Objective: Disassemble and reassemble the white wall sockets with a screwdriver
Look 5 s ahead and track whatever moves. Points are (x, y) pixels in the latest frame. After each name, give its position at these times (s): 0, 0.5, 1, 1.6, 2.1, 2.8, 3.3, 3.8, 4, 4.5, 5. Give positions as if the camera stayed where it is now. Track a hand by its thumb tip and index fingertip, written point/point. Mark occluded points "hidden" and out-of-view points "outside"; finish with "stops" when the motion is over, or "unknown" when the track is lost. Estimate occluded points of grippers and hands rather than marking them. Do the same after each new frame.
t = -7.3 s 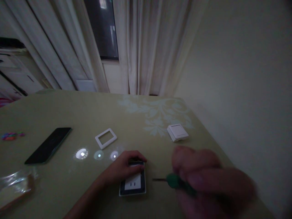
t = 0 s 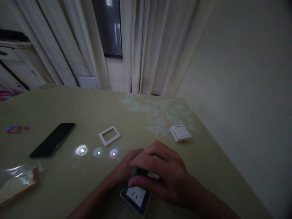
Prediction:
green-handled screwdriver: (136, 173) (135, 185) (163, 174) (167, 152) (167, 149) (166, 152) (164, 151) (161, 156) (163, 154) (167, 147) (168, 148)
wall socket body with dark border: hidden hidden (146, 179) (146, 173) (146, 173) (146, 173) (149, 177) (152, 180) (151, 178) (158, 165) (158, 164)
white socket cover frame: (109, 136) (109, 136) (109, 136) (111, 138) (138, 169) (154, 184) (154, 189) (154, 190) (155, 194) (164, 171) (162, 166)
right hand: (132, 185)/(130, 163) (135, 194)/(116, 171) (163, 180)/(165, 155) (170, 152)/(169, 140) (166, 142)/(163, 141) (162, 144)/(159, 143) (159, 145)/(158, 145) (155, 166)/(152, 158) (157, 157)/(153, 157) (160, 146)/(159, 149) (161, 152)/(160, 149)

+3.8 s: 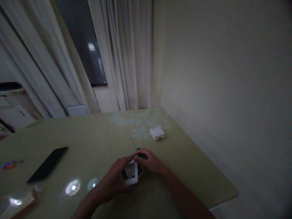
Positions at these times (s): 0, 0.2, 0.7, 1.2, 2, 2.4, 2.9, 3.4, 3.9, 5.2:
green-handled screwdriver: (139, 151) (142, 151) (146, 146) (147, 146) (144, 149) (144, 148) (167, 136) (161, 137) (129, 156) (134, 155)
wall socket body with dark border: (133, 171) (133, 170) (140, 161) (139, 160) (132, 162) (132, 161) (143, 142) (147, 136) stops
white socket cover frame: (130, 172) (130, 173) (140, 161) (139, 158) (131, 159) (132, 159) (143, 141) (147, 135) stops
left hand: (129, 185)/(135, 157) (123, 187)/(136, 161) (142, 169)/(141, 154) (138, 169)/(141, 152) (127, 174)/(129, 153) (129, 172)/(130, 153) (142, 148)/(139, 139) (145, 142)/(141, 132) (119, 152)/(122, 149) (118, 151)/(122, 152)
right hand: (134, 159)/(133, 156) (136, 153)/(135, 156) (140, 146)/(141, 150) (141, 150)/(141, 149) (138, 159)/(138, 152) (139, 156)/(138, 152) (161, 137)/(160, 135) (154, 140)/(152, 134) (137, 173)/(125, 153) (141, 165)/(134, 155)

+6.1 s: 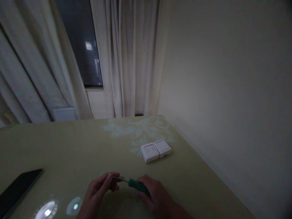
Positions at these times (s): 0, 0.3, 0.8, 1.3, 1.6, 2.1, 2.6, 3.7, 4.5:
right hand: (138, 196)/(135, 185) (138, 196)/(135, 186) (138, 197)/(135, 185) (138, 197)/(135, 186) (137, 197)/(135, 187) (137, 197)/(135, 186) (137, 196)/(135, 184) (137, 198)/(135, 186) (137, 201)/(136, 191)

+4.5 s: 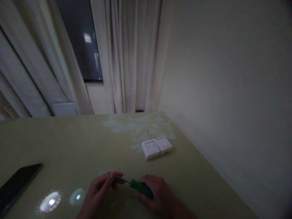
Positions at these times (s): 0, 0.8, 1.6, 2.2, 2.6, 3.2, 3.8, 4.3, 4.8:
green-handled screwdriver: (135, 184) (162, 155) (169, 153) (162, 153) (161, 155) (163, 151) (164, 151) (165, 150) (166, 155)
white socket cover frame: (151, 147) (151, 147) (151, 147) (150, 145) (150, 147) (126, 158) (100, 169) (100, 170) (95, 171)
left hand: (116, 173)/(121, 175) (114, 171)/(116, 167) unknown
right hand: (137, 197)/(137, 188) (157, 157)/(157, 159) (168, 149)/(166, 147) (159, 150)/(158, 147) (159, 149)/(158, 145) (162, 148)/(166, 141) (160, 149)/(170, 139) stops

